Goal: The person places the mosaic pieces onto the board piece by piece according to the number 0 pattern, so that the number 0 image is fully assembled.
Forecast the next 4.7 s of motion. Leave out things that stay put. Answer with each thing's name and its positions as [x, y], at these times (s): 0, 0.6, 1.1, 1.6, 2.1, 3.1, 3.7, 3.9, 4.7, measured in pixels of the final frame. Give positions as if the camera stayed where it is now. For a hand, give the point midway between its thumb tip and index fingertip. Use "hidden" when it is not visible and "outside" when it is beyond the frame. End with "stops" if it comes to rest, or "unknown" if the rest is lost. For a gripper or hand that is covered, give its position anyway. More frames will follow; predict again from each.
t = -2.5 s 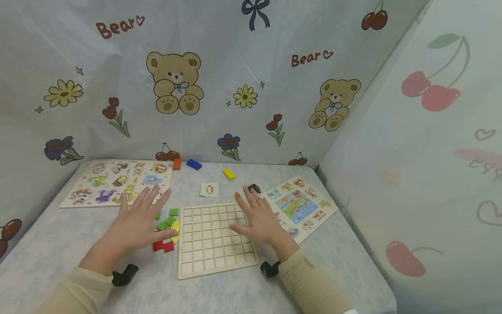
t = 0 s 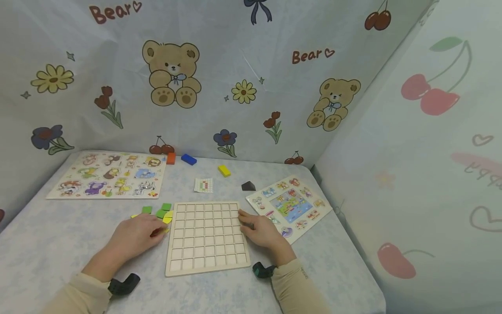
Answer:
yellow quarter-circle mosaic piece: [166, 230] [167, 222] [180, 214] [199, 212] stops
red square mosaic piece: [144, 241] [144, 241] [144, 241] [144, 241] [144, 241] [144, 241] [138, 241] [139, 237] [189, 215]
left hand: [167, 232] [167, 223] [181, 213] [202, 209] [204, 214] [145, 239] [141, 245] [142, 241] [191, 217]

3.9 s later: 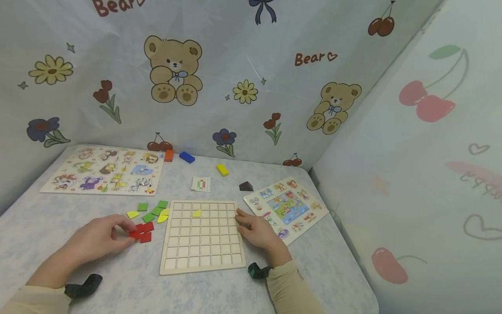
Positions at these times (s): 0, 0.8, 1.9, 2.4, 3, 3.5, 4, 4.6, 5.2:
red square mosaic piece: [135, 235] [186, 214] [206, 214] stops
yellow quarter-circle mosaic piece: [133, 215] [133, 215] [133, 215] [133, 215] [133, 215] [134, 214] [136, 212] [164, 212] [202, 210]
left hand: [137, 239] [188, 216] [208, 217] [200, 209] [129, 211] [135, 218] [135, 216] [165, 214] [205, 211]

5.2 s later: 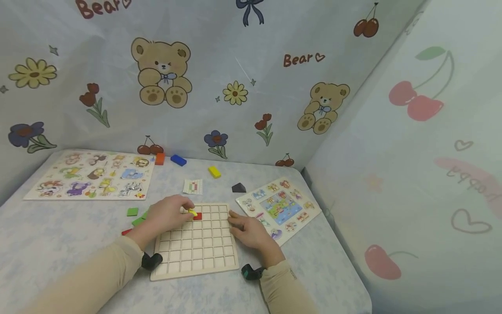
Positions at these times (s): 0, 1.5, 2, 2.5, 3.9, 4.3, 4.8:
yellow quarter-circle mosaic piece: [193, 213] [207, 217] stops
green square mosaic piece: [137, 222] [137, 222] [137, 222] [137, 222] [140, 221] [153, 221] [180, 221]
left hand: [196, 214] [210, 219] [187, 208] [139, 219] [140, 221] [153, 220] [182, 219]

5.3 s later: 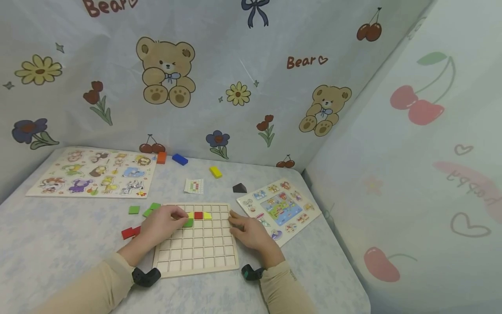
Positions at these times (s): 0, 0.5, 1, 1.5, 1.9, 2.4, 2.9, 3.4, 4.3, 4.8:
green square mosaic piece: [134, 210] [134, 210] [134, 210] [134, 210] [135, 209] [135, 209] [149, 209] [184, 228] [189, 233] [189, 232]
left hand: [190, 220] [190, 223] [165, 204] [132, 206] [133, 210] [133, 210] [147, 207] [184, 226] [189, 233] [156, 209]

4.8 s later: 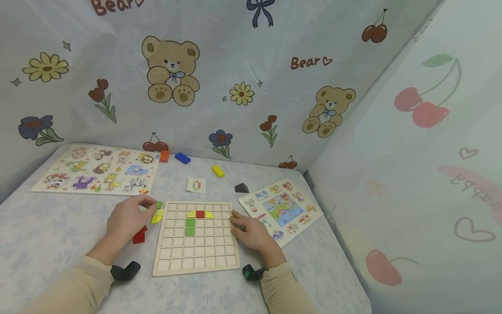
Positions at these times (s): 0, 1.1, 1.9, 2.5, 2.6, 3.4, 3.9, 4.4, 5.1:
green square mosaic piece: hidden [152, 210] [156, 209] [190, 236] [190, 238] stops
left hand: [158, 207] [149, 215] [155, 207] [191, 235] [191, 237] [190, 241] [157, 217] stops

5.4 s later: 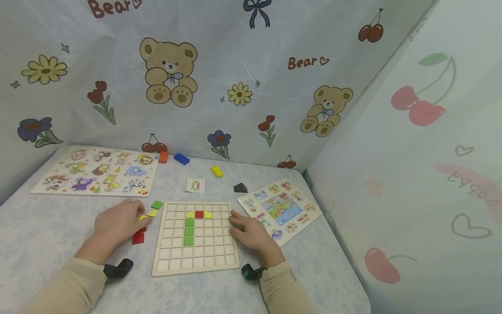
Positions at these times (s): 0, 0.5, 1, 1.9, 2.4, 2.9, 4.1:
yellow quarter-circle mosaic piece: [144, 217] [143, 216] [184, 249] [190, 251] stops
green square mosaic piece: [156, 205] [156, 205] [156, 205] [156, 205] [157, 205] [158, 206] [197, 243]
left hand: [147, 220] [150, 218] [190, 252] [191, 256] [175, 215] [161, 211] [201, 246]

